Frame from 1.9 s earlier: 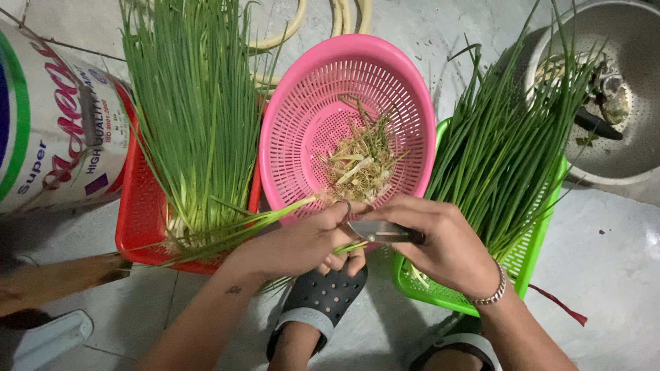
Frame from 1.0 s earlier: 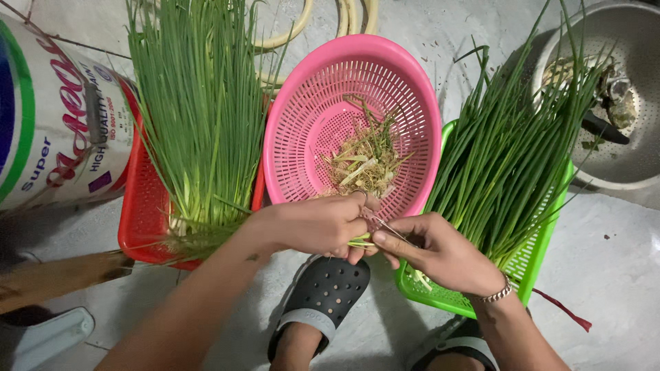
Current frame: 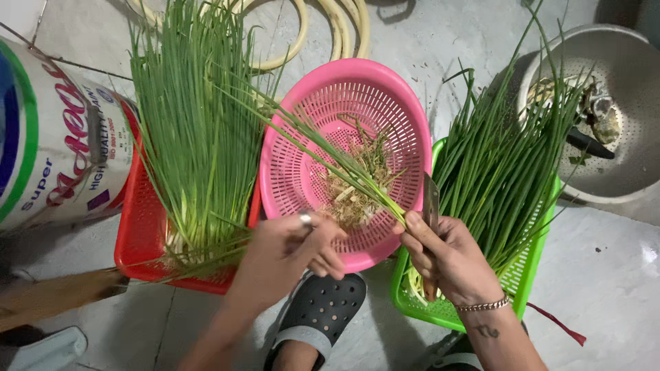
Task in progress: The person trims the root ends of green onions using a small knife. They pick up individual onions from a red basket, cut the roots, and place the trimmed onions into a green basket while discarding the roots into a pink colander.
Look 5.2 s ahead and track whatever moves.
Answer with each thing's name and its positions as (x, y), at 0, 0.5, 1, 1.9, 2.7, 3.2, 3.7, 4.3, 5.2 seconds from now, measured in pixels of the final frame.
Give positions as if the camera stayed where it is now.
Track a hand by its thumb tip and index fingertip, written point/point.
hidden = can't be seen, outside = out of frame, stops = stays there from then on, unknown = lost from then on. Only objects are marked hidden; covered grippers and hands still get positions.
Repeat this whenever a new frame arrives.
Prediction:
small knife with wooden handle: (430, 227) (404, 253) (395, 256) (395, 241) (439, 213) (379, 250) (375, 245) (381, 229) (427, 201)
green onion with thin leaves: (335, 160) (317, 174) (315, 179) (366, 201) (326, 210) (327, 209) (336, 205) (342, 214) (328, 225)
left hand: (333, 229)/(345, 243) (358, 210)/(375, 195) (330, 199)/(346, 208) (353, 249)/(350, 269) (332, 249)/(341, 264) (332, 247)/(342, 261) (336, 256)/(346, 265) (335, 264)/(346, 276) (319, 273)/(335, 286)
right hand: (408, 216)/(391, 235) (386, 243)/(374, 255) (372, 257)/(362, 241) (361, 240)/(369, 246) (412, 205)/(410, 228) (377, 254)/(351, 220) (374, 248)/(352, 222) (383, 237)/(364, 198) (429, 203)/(412, 167)

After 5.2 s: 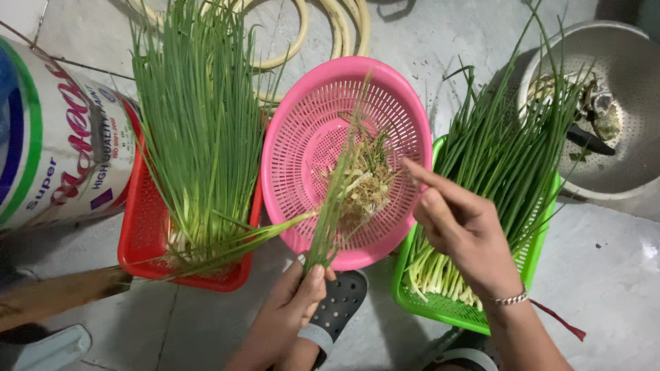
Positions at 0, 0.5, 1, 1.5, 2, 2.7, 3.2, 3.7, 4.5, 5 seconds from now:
small knife with wooden handle: (425, 196) (403, 211) (401, 215) (391, 225) (399, 219) (407, 187) (424, 162) (428, 139) (417, 148) (421, 177)
green onion with thin leaves: (327, 222) (316, 233) (319, 243) (331, 248) (320, 261) (324, 263) (311, 273) (303, 280) (267, 279) (294, 217)
left hand: (318, 268)/(335, 282) (308, 279)/(325, 286) (313, 285)/(327, 300) (319, 294)/(334, 302) (310, 286)/(330, 301) (317, 338)/(322, 310) (309, 323)/(296, 304) (293, 314)/(292, 314) (277, 306)/(270, 305) (297, 254)/(313, 253)
right hand: (426, 197)/(409, 162) (405, 212)/(385, 182) (404, 217)/(378, 183) (389, 228)/(361, 195) (404, 220)/(378, 188) (418, 184)/(392, 156) (428, 157)/(401, 131) (431, 139)/(408, 114) (407, 153)/(386, 134) (392, 187)/(397, 189)

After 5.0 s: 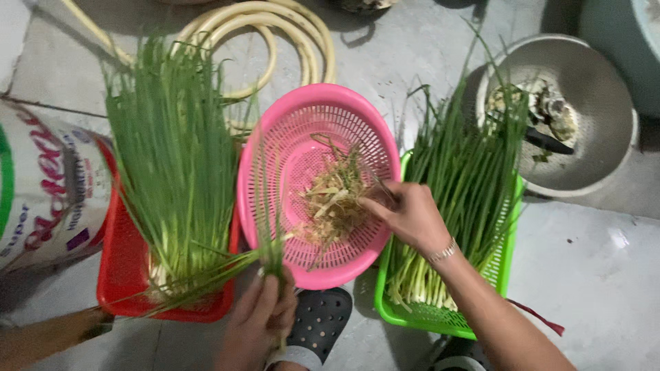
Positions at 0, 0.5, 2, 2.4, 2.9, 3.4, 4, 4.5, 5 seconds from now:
small knife with wooden handle: (388, 194) (492, 275) (376, 282) (345, 266) (334, 266) (334, 270) (333, 265) (344, 246) (329, 255)
green onion with thin leaves: (270, 242) (433, 196) hidden hidden hidden hidden hidden hidden hidden
green onion with thick stalk: (217, 272) (217, 272) (222, 280) (219, 294) (216, 297) (222, 293) (228, 293) (232, 291) (279, 260)
left hand: (275, 280)/(291, 277) (436, 235)/(418, 223) (295, 254)/(305, 243) (316, 259)/(306, 250) (308, 259)/(304, 250) (312, 262)/(304, 255) (316, 260)/(309, 255) (302, 249)/(309, 236) (302, 243)/(301, 227)
right hand: (362, 205)/(367, 207) (467, 267)/(454, 259) (381, 287)/(356, 256) (346, 273)/(331, 241) (337, 272)/(321, 248) (335, 268)/(323, 256) (333, 260)/(329, 265) (344, 239)/(330, 219) (325, 261)/(319, 217)

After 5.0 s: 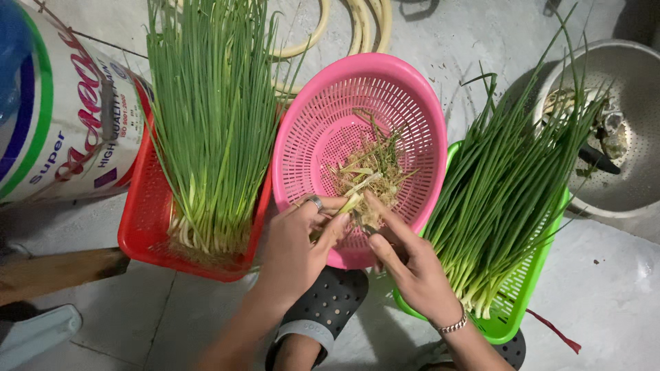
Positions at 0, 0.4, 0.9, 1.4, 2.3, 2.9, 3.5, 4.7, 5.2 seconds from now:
small knife with wooden handle: (375, 235) (385, 224) (382, 227) (393, 219) (382, 229) (405, 218) (430, 211) (408, 254) (397, 244)
green onion with thick stalk: (318, 232) (300, 303) (314, 300) (316, 300) (318, 299) (312, 293) (333, 242) (293, 169) (333, 178)
left hand: (347, 218)/(346, 201) (354, 219)/(351, 205) (356, 221)/(355, 208) (357, 223)/(355, 210) (356, 221)/(357, 210) (350, 215)/(357, 208) (350, 211)/(358, 210) (305, 175)/(323, 158) (333, 204)/(354, 200)
right hand: (372, 241)/(369, 194) (383, 231)/(372, 195) (378, 237)/(370, 199) (388, 228)/(378, 193) (376, 237)/(372, 195) (387, 225)/(383, 202) (395, 213)/(390, 214) (376, 257)/(376, 269) (404, 246)/(378, 198)

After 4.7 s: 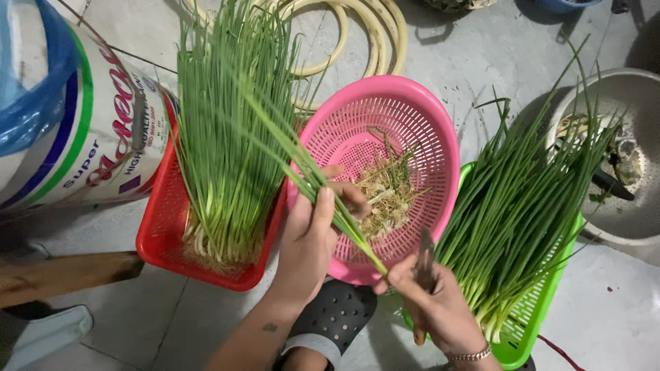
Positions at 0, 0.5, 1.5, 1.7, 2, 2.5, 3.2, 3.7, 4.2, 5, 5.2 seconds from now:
small knife with wooden handle: (424, 273) (415, 263) (437, 253) (441, 241) (428, 239) (405, 259) (399, 268) (385, 261) (413, 240) (421, 227) (422, 226)
green onion with thick stalk: (315, 185) (352, 196) (370, 226) (345, 236) (349, 245) (346, 251) (325, 252) (330, 247) (326, 245) (335, 273) (337, 275)
left hand: (328, 192)/(345, 176) (352, 220)/(372, 217) (358, 253)/(363, 268) (344, 262)/(357, 260) (341, 268)/(355, 280) (340, 269)/(354, 287) (339, 261)/(349, 268) (339, 255)/(352, 268) (334, 259)/(345, 274) (329, 291)/(332, 315) (332, 294)/(334, 318)
right hand: (391, 274)/(391, 286) (424, 266)/(396, 217) (416, 248)/(406, 220) (440, 237)/(428, 202) (433, 232)/(403, 201) (407, 240)/(381, 207) (400, 247)/(379, 214) (383, 259)/(364, 227) (414, 222)/(394, 197) (421, 221)/(394, 187) (420, 218)/(392, 185)

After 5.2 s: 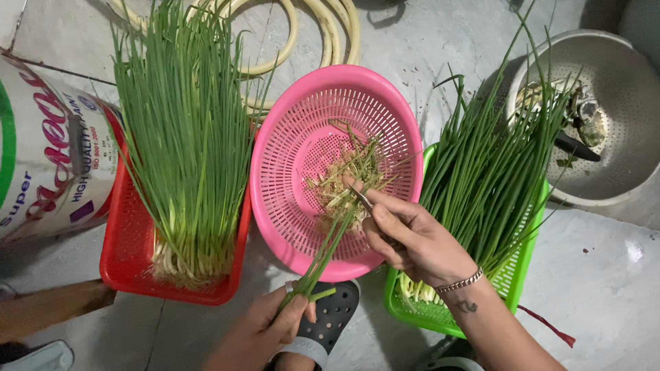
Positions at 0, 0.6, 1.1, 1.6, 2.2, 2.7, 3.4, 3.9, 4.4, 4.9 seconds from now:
small knife with wooden handle: (379, 221) (393, 196) (416, 252) (455, 274) (455, 272) (456, 270) (431, 281) (424, 286) (408, 291) (389, 269)
green onion with thick stalk: (308, 278) (268, 278) (334, 199) (455, 209) hidden hidden hidden hidden hidden hidden
green onion with long leaves and roots: hidden hidden hidden hidden hidden hidden hidden hidden (207, 191) (251, 201)
left hand: (304, 299)/(309, 322) (266, 296)/(275, 316) (338, 213)/(355, 221) (473, 204)/(462, 205) (289, 210)/(296, 201) (158, 243)/(151, 248) (180, 260)/(167, 259) (191, 275)/(193, 263) (222, 281)/(241, 260) (367, 239)/(358, 230)
right hand: (374, 213)/(347, 181) (377, 193)/(374, 172) (388, 255)/(379, 246) (434, 276)/(433, 265) (417, 276)/(432, 279) (431, 266)/(430, 274) (406, 279)/(402, 286) (398, 286)/(399, 293) (389, 298)/(390, 304) (400, 276)/(382, 227)

